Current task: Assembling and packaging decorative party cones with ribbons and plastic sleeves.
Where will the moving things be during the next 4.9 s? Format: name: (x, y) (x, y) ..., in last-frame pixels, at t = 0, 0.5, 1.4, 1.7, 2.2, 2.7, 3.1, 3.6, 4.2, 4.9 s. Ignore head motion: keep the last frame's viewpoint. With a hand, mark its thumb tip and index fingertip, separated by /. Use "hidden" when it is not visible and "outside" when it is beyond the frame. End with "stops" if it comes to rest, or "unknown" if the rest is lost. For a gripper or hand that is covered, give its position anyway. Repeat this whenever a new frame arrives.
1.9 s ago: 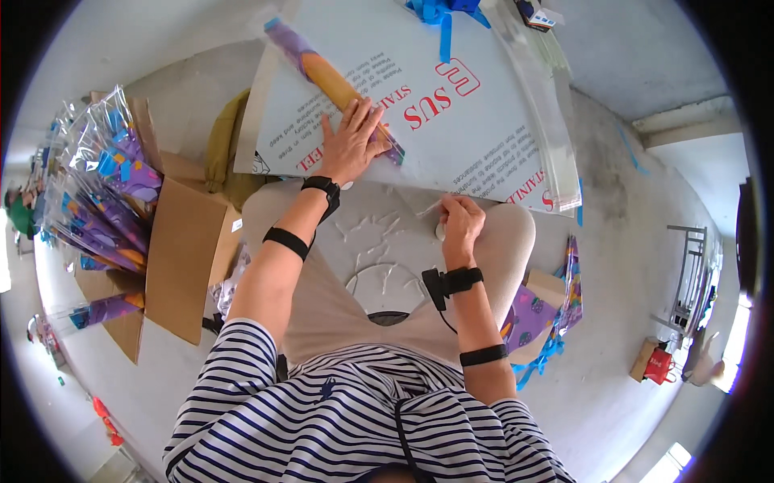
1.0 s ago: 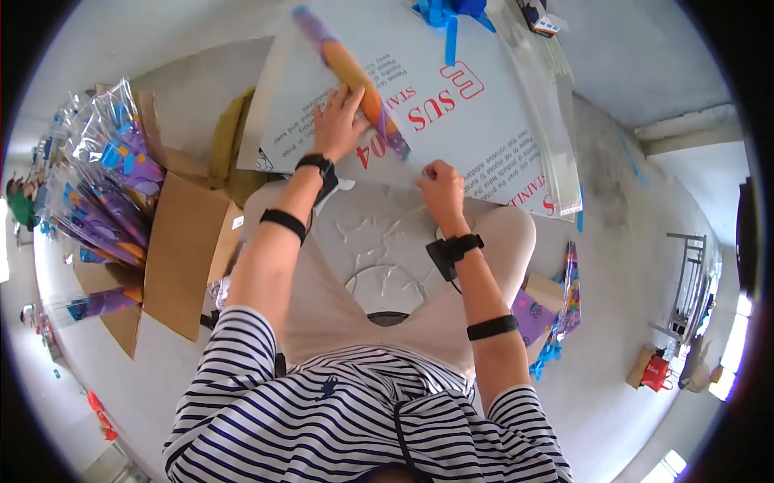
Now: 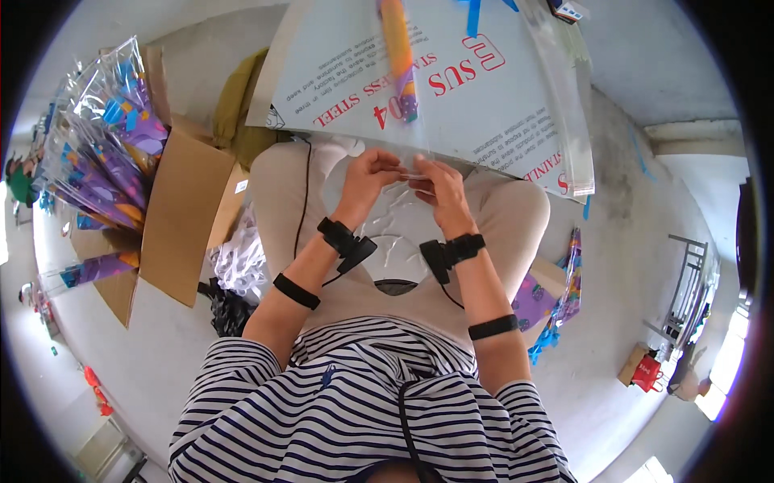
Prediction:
left hand: (396, 174)/(397, 163) (378, 171)/(376, 169) (368, 209)/(365, 205) (374, 198)/(376, 185) (404, 173)/(404, 158) (402, 146)/(401, 150) (402, 145)/(400, 149) (401, 147)/(393, 148) (401, 164)/(399, 163) (410, 173)/(410, 173)
right hand: (423, 162)/(420, 167) (405, 157)/(406, 156) (413, 157)/(413, 162) (445, 175)/(451, 161) (442, 159)/(441, 152) (439, 147)/(444, 146) (437, 149)/(442, 145) (435, 147)/(443, 147) (428, 160)/(431, 167) (427, 166)/(428, 175)

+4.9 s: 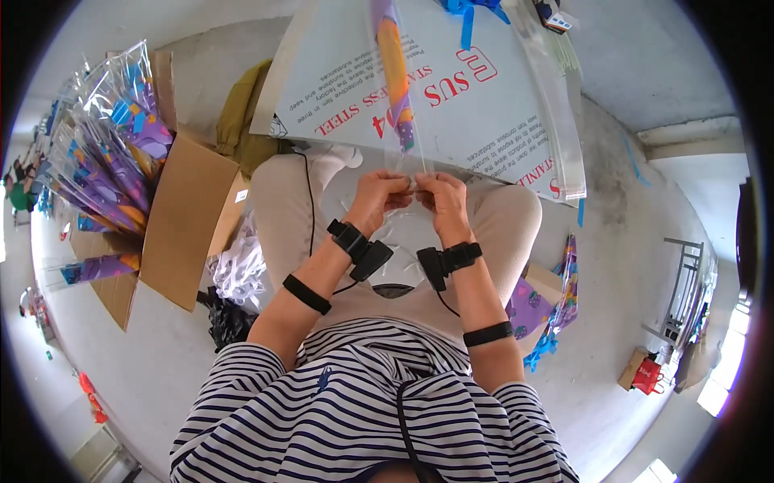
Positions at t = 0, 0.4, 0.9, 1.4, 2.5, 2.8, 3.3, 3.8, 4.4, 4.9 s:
rolled purple-orange cone in clear sleeve: (394, 70) (394, 81) (291, 61) (40, 185) (120, 158) (148, 149) hidden hidden hidden hidden
left hand: (405, 179)/(406, 180) (384, 160)/(396, 172) (232, 50)/(249, 38) (20, 214)/(20, 210) (121, 161)/(117, 160) (158, 165)/(150, 166) (142, 164)/(141, 164) (354, 142)/(358, 124) (452, 182)/(458, 170) (427, 173)/(429, 170)
right hand: (421, 173)/(422, 182) (430, 208)/(431, 221) (473, 261)/(469, 251) (437, 233)/(432, 231) (460, 259)/(456, 259) (508, 270)/(503, 272) (559, 226)/(557, 232) (557, 191)/(579, 191) (563, 185)/(563, 186) (488, 309)/(500, 308)

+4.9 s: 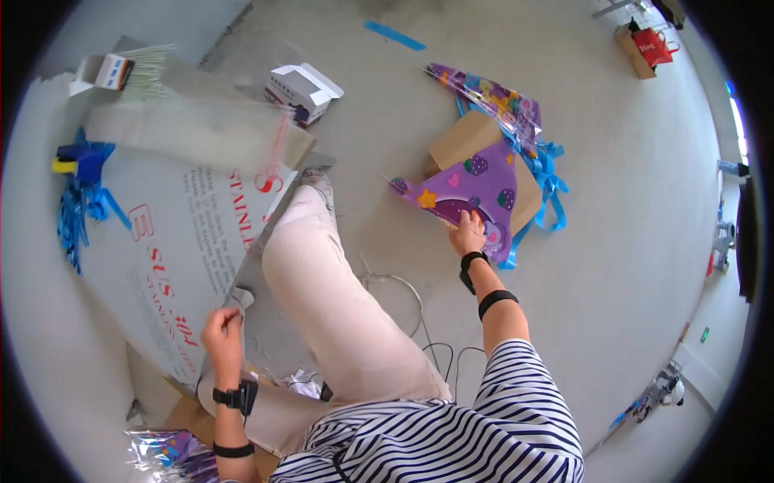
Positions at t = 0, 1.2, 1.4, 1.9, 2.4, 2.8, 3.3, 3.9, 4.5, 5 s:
purple triangular cartoon sheet with blue ribbons: (469, 196) outside hidden outside hidden hidden hidden hidden hidden (161, 476)
left hand: (234, 318)/(233, 313) (330, 351)/(284, 264) (336, 455)/(323, 426) unknown
right hand: (453, 231)/(463, 213) (541, 407)/(548, 395) unknown

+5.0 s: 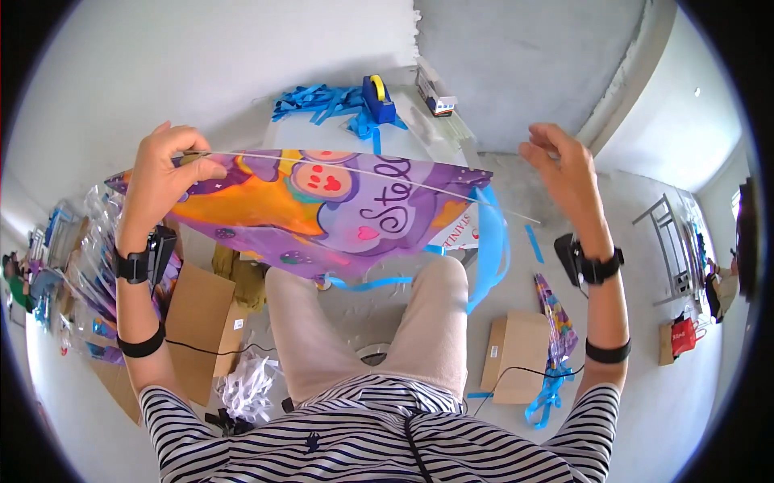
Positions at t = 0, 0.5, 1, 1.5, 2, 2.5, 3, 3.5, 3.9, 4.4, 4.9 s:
purple triangular cartoon sheet with blue ribbons: (308, 208) (344, 223) (348, 203) (286, 26) (323, 150) (314, 187) (312, 181) (318, 187) (323, 198) (321, 202) (324, 209)
left hand: (218, 166)/(195, 162) (229, 201)/(218, 190) (247, 149)/(243, 144) (141, 3)/(140, 6) (263, 207)/(264, 207) (339, 230)/(339, 207) (327, 201)/(330, 194) (338, 217)/(340, 211) (359, 244)/(358, 224) (292, 249)/(280, 229) (291, 197)/(275, 194)
right hand: (512, 160)/(519, 139) (493, 189)/(494, 184) (466, 112)/(467, 110) outside (399, 204)/(404, 185) (383, 223)/(383, 203) (406, 191)/(376, 191) (513, 153)/(496, 156) (553, 159)/(547, 173) (399, 238)/(395, 215) (391, 251)/(381, 237)

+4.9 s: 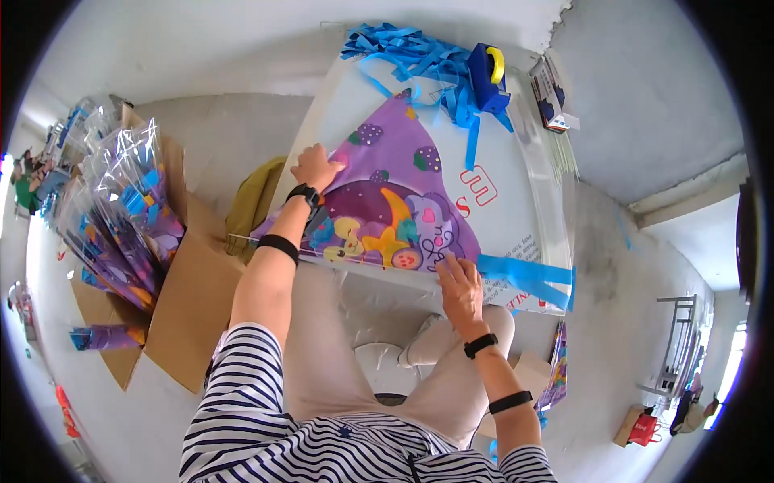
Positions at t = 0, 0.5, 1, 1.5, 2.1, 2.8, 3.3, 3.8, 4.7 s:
purple triangular cartoon sheet with blue ribbons: (381, 199) (381, 196) (388, 179) (390, 181) (385, 185) (389, 173) (387, 191) stops
left hand: (341, 165)/(322, 154) (338, 156)/(328, 161) (351, 139)/(344, 137) (354, 141)/(349, 141) (347, 142)/(343, 140) (397, 204)/(401, 182) (413, 247)/(413, 215) (463, 270)/(467, 243) (474, 289)/(482, 247)
right hand: (446, 282)/(442, 265) (451, 285)/(443, 266) (465, 262)/(462, 241) (428, 261)/(430, 234) (421, 262)/(425, 233) (393, 261)/(399, 229) (442, 271)/(460, 238) (492, 260)/(499, 257) (551, 232)/(545, 227)

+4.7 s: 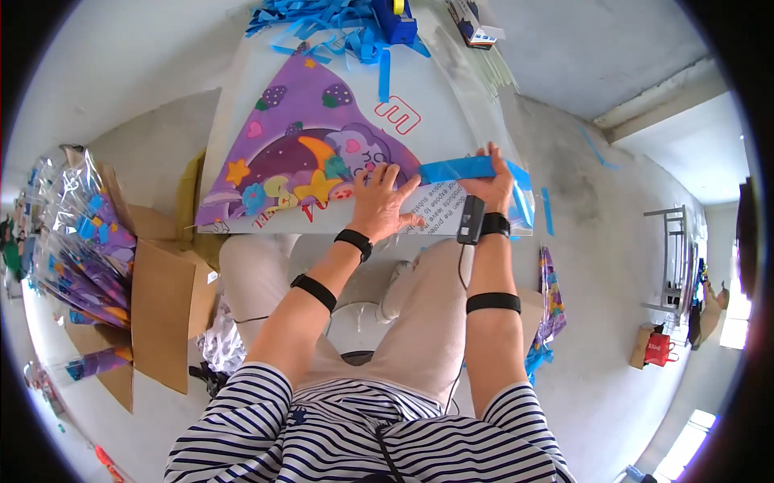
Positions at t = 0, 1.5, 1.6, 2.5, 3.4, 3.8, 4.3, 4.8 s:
purple triangular cartoon sheet with blue ribbons: (302, 145) (289, 131) (297, 143) (309, 141) stops
left hand: (422, 224)/(418, 178) (421, 220)/(423, 176) (416, 224)/(415, 181) (375, 161)/(374, 150) (270, 109)/(264, 111) (266, 111)/(257, 118) (264, 110)/(257, 113) (265, 109)/(256, 112)
right hand: (496, 148)/(490, 144) (238, 219)/(228, 208) (393, 153)/(395, 142) (440, 186)/(442, 176) (436, 191)/(436, 180) (441, 193)/(437, 183) (436, 194)/(432, 185) (434, 195)/(432, 183)

